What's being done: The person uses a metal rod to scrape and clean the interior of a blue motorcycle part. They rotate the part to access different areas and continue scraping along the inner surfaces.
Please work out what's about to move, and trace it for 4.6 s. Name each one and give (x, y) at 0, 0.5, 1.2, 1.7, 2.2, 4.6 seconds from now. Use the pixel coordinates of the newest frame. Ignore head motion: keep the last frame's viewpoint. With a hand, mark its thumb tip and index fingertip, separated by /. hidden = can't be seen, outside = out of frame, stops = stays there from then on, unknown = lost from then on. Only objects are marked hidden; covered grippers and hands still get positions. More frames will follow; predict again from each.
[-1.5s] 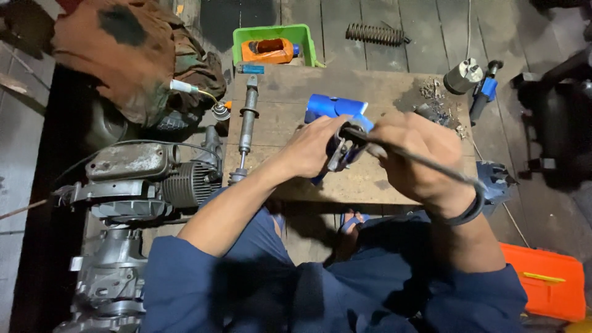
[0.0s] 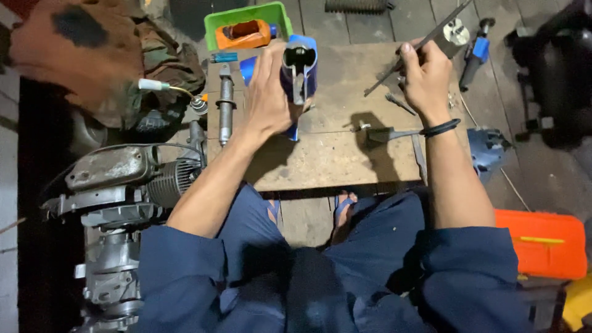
blue motorcycle part: (292, 81) (364, 58) (354, 43) (325, 35) (315, 42) (273, 113)
long metal rod: (418, 46) (471, 62) (435, 64) (461, 59) (458, 66) (380, 91)
left hand: (322, 94)/(292, 47) (376, 75)/(384, 30) (360, 75)/(381, 54) (369, 49)/(378, 36) (379, 57)/(393, 45) (359, 49)/(360, 48)
right hand: (406, 43)/(406, 53) (472, 53)/(462, 60) (417, 66)/(428, 90) (444, 56)/(436, 69) (446, 59)/(447, 86) (377, 70)/(393, 88)

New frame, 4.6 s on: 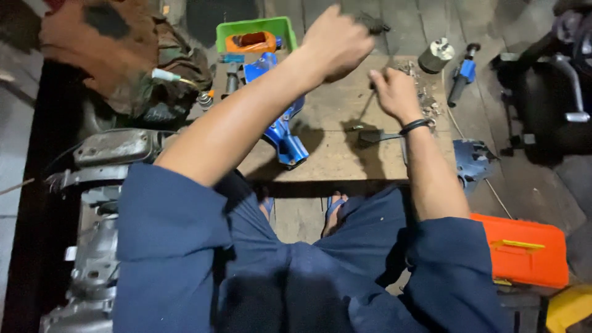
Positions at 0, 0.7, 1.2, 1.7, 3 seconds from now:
long metal rod: (375, 91) (370, 86) (368, 89) (377, 88) (411, 69)
left hand: (357, 45)/(358, 45) (396, 212)/(418, 160) unknown
right hand: (373, 71)/(386, 89) (365, 81)/(373, 92) (366, 83)/(370, 94) (368, 83)/(372, 96) (395, 67)/(399, 70)

